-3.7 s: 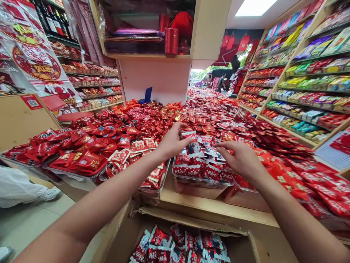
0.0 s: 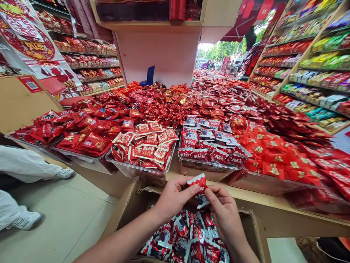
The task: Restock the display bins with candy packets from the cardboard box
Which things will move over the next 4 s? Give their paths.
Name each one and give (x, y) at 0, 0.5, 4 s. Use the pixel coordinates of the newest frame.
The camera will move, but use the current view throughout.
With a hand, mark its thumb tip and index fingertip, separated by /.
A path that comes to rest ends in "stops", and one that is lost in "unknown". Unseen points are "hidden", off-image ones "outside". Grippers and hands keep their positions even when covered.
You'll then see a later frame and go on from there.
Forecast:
red and white candy packet: (199, 188) (192, 188) hidden
left hand: (202, 186)/(203, 183) (199, 187)/(197, 174) (195, 219)/(195, 215)
right hand: (207, 192)/(206, 192) (201, 208)/(199, 199) (210, 229)/(205, 193)

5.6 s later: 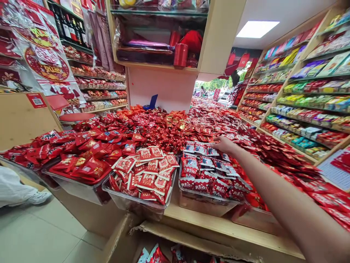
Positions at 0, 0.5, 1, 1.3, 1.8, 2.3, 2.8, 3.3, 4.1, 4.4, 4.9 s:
red and white candy packet: hidden hidden outside (206, 246) (208, 242) (197, 246) (240, 159) (222, 151) stops

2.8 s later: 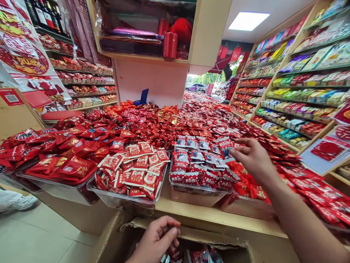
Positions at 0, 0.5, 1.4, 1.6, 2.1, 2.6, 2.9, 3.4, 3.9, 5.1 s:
red and white candy packet: (228, 151) (212, 145) stops
red and white candy packet: hidden hidden hidden hidden hidden (190, 241) (191, 220) (192, 232) (192, 230) hidden
right hand: (229, 150)/(233, 143) (213, 147)/(214, 146) unknown

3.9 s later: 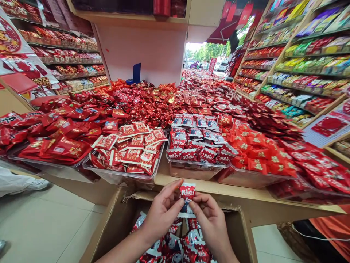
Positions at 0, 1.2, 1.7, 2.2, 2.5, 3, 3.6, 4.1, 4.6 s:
red and white candy packet: hidden hidden hidden (185, 223) (196, 200) (193, 200) (180, 134) (180, 131) (173, 132)
left hand: (184, 200)/(183, 181) (178, 235)/(185, 236) (167, 236)/(170, 236) (191, 234)/(189, 236) (204, 207)/(206, 199) (185, 196)/(196, 200) (177, 142)/(175, 134) (180, 128)/(176, 133) (168, 138)/(171, 137)
right hand: (193, 203)/(195, 201) (193, 208)/(193, 211) unknown

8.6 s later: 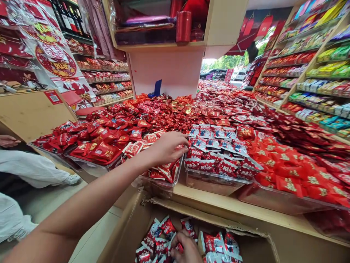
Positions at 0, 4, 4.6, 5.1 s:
red and white candy packet: hidden (180, 243) (204, 212) (180, 164)
left hand: (189, 152)/(189, 151) (182, 257)/(188, 229) (208, 223)/(205, 199) (181, 172)/(181, 150)
right hand: (178, 253)/(172, 249) (181, 248)/(178, 240) (211, 216)/(211, 198) (205, 218)/(202, 213)

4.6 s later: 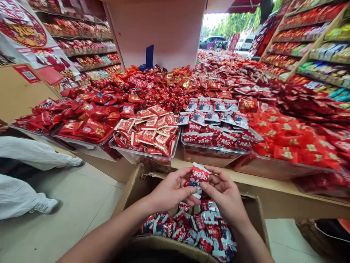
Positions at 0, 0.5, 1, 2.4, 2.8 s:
red and white candy packet: (199, 180) (174, 136) (182, 111) stops
left hand: (201, 188)/(199, 169) (175, 143)/(174, 120) (180, 110)/(182, 101) (209, 158)/(210, 164) (188, 214)/(194, 210)
right hand: (204, 183)/(206, 168) (199, 184)/(196, 181) (192, 187)/(189, 187) unknown

